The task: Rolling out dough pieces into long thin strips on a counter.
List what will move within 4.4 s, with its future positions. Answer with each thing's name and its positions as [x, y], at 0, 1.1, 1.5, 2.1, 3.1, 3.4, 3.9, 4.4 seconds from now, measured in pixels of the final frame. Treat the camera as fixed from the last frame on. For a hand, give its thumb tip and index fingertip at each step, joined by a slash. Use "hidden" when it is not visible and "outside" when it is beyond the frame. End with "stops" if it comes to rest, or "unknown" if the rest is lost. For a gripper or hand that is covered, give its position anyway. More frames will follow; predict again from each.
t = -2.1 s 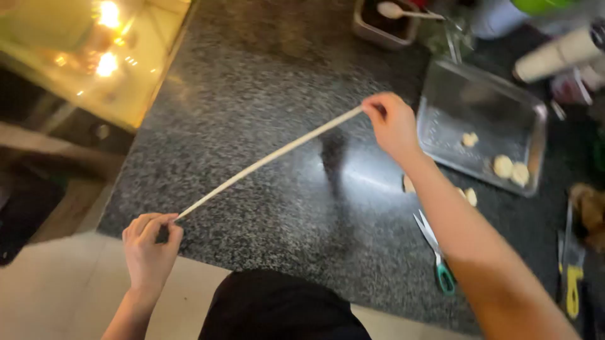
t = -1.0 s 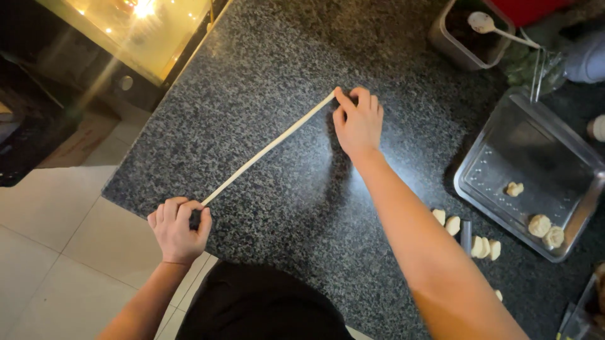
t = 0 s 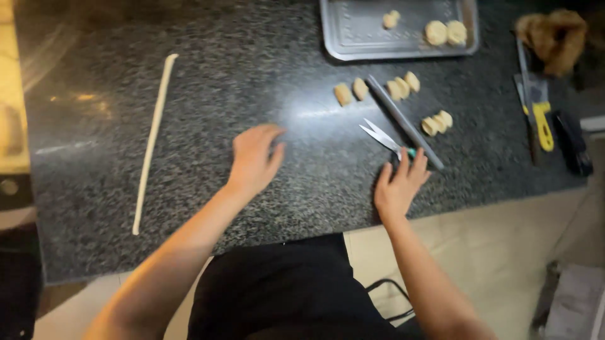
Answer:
small dough piece: [342, 93] [286, 167] [289, 166] [291, 169] [291, 169] [291, 169] [293, 177] [294, 178]
gray rolling pin: [405, 122] [405, 122] [400, 125] [390, 130] [287, 177] [289, 177] stops
green-handled scissors: [393, 146] [403, 153] [402, 150] [406, 164] stops
left hand: [281, 147]/[282, 132] [286, 175]/[286, 164] [284, 175]/[280, 154] [281, 180]/[277, 153] [259, 167]/[242, 140] [257, 167]/[239, 138] stops
right hand: [387, 165]/[404, 148] [383, 169]/[405, 156] [405, 156]/[420, 144] [405, 148]/[412, 137] [311, 171]/[313, 151] [318, 157]/[334, 133] stops

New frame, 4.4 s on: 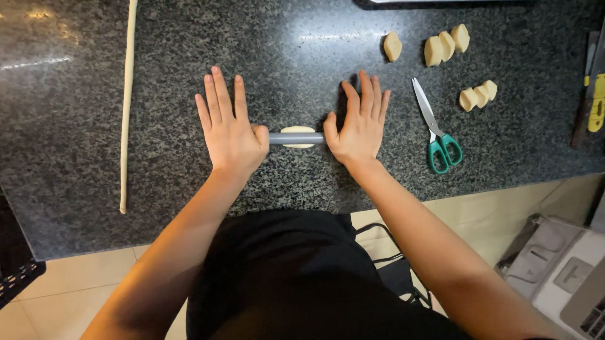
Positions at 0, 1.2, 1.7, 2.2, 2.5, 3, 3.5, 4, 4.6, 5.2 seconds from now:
small dough piece: [299, 136] [303, 131] [305, 131] [305, 126] [304, 96] [307, 91] [310, 101] [290, 119] [294, 125] [303, 129]
gray rolling pin: [294, 139] [299, 133] [306, 133] [307, 127] [306, 85] [387, 82] [378, 95] [372, 93] stops
left hand: [253, 125]/[234, 77] [257, 117]/[233, 71] [284, 144]/[280, 119] [275, 140]/[281, 119] [272, 132]/[268, 107] [284, 90]/[280, 75] [311, 109]/[306, 97] [297, 128]/[291, 115] [284, 146]/[290, 131] [293, 137]/[298, 127]
right hand: [333, 114]/[347, 84] [336, 109]/[354, 81] [339, 145]/[341, 129] [340, 142]/[342, 126] [339, 136]/[335, 126] [368, 134]/[374, 131] [379, 138]/[392, 134] stops

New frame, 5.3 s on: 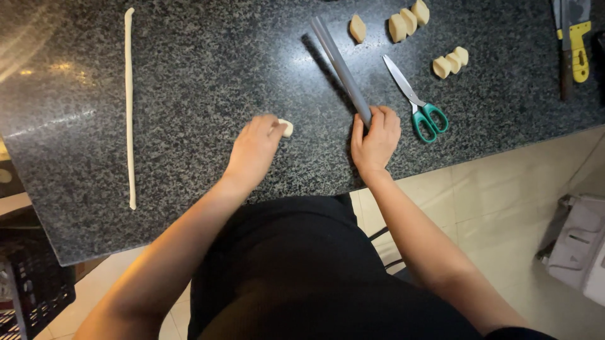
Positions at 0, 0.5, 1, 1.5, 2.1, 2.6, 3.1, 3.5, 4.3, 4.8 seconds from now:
small dough piece: [285, 127] [277, 130] [280, 132] [284, 126] [283, 126] [286, 125] [285, 117] [285, 99] [281, 115] [284, 126]
gray rolling pin: [343, 75] [343, 74] [285, 125] [284, 129] [283, 128] [286, 126] [286, 115] [286, 101] [281, 114] [282, 126]
left hand: [279, 138]/[284, 127] [272, 160]/[280, 138] [242, 115]/[240, 92] [248, 122]/[237, 93] [249, 120]/[226, 88] [250, 116]/[229, 83] [250, 99]/[234, 65] [251, 78]/[240, 36] [250, 104]/[238, 71] [250, 123]/[238, 91]
right hand: [357, 116]/[368, 109] [358, 116]/[369, 109] [322, 140]/[323, 126] [313, 140]/[310, 125] [315, 115]/[324, 92] [316, 107]/[328, 79] [313, 90]/[329, 61] [311, 70]/[330, 41] [305, 97]/[320, 68] [307, 116]/[318, 89]

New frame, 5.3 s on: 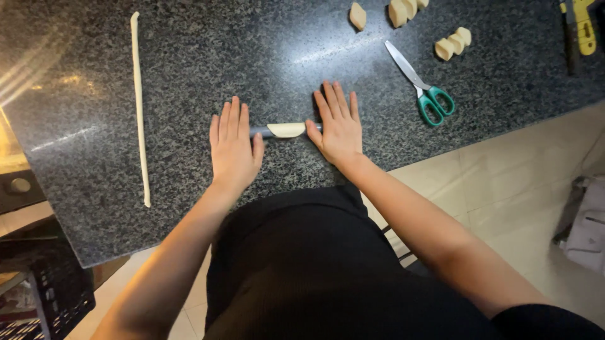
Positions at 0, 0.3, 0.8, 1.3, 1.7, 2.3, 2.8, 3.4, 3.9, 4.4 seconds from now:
gray rolling pin: [285, 130] [289, 133] [293, 132] [296, 138] [292, 150] [283, 124] [281, 121] [276, 144] [271, 160] [261, 123]
left hand: [257, 134]/[241, 103] [284, 140]/[291, 123] [284, 112]/[285, 107] [286, 107]/[285, 100] [279, 105]/[278, 104] [255, 119]/[242, 87] [257, 115]/[237, 69] [255, 144]/[238, 109] [254, 163]/[241, 135] [249, 130]/[226, 99]
right hand: [310, 121]/[320, 91] [306, 121]/[321, 89] [303, 129]/[323, 91] [307, 147]/[319, 109] [321, 154]/[321, 140] [316, 126]/[319, 101] [312, 102]/[323, 72] [309, 131]/[316, 102] [315, 165]/[315, 149] [297, 129]/[309, 99]

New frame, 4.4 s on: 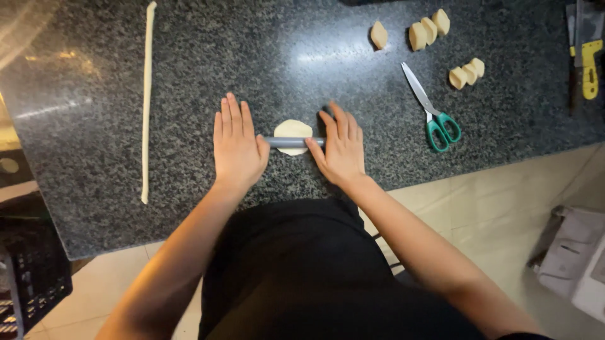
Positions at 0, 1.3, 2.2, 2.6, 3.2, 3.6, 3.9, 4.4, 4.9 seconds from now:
small dough piece: [293, 136] [295, 109] [296, 124] [301, 125] [299, 119] [296, 119] [294, 107] [297, 117] [297, 109]
gray rolling pin: [290, 143] [294, 78] outside stops
left hand: [260, 136]/[241, 102] [262, 46]/outside [283, 122]/[288, 100] [296, 136]/[298, 107] [292, 131]/[295, 104] [292, 132]/[293, 105] [290, 134]/[289, 106] [285, 130]/[292, 105] [290, 122]/[292, 114]
right hand: [308, 141]/[324, 113] [313, 51]/[329, 22] [312, 131]/[305, 113] [307, 134]/[304, 104] [310, 125]/[307, 102] [307, 134]/[301, 105] [303, 138]/[299, 110] [312, 131]/[302, 103] [312, 134]/[304, 108]

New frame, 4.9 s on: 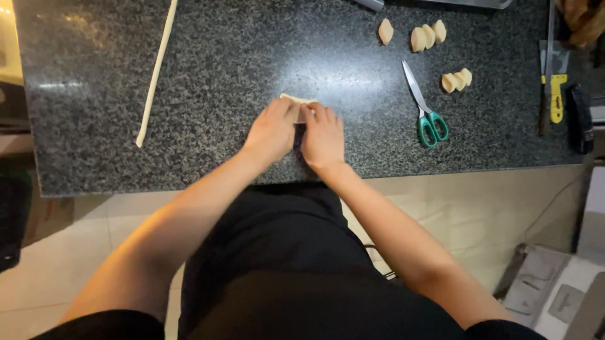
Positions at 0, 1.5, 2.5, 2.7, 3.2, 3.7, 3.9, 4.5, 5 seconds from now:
left hand: [292, 115]/[295, 110] [287, 147]/[291, 119] [288, 147]/[293, 119] [284, 145]/[294, 118] [291, 140]/[297, 118] [291, 74]/[285, 47] [295, 128]/[287, 83] [292, 97]/[294, 53] [303, 51]/[294, 16]
right hand: [310, 132]/[307, 106] [294, 146]/[295, 120] [300, 148]/[300, 122] [305, 143]/[304, 120] [301, 145]/[301, 122] [292, 80]/[302, 54] [283, 124]/[292, 89] [286, 97]/[294, 62] [301, 49]/[321, 25]

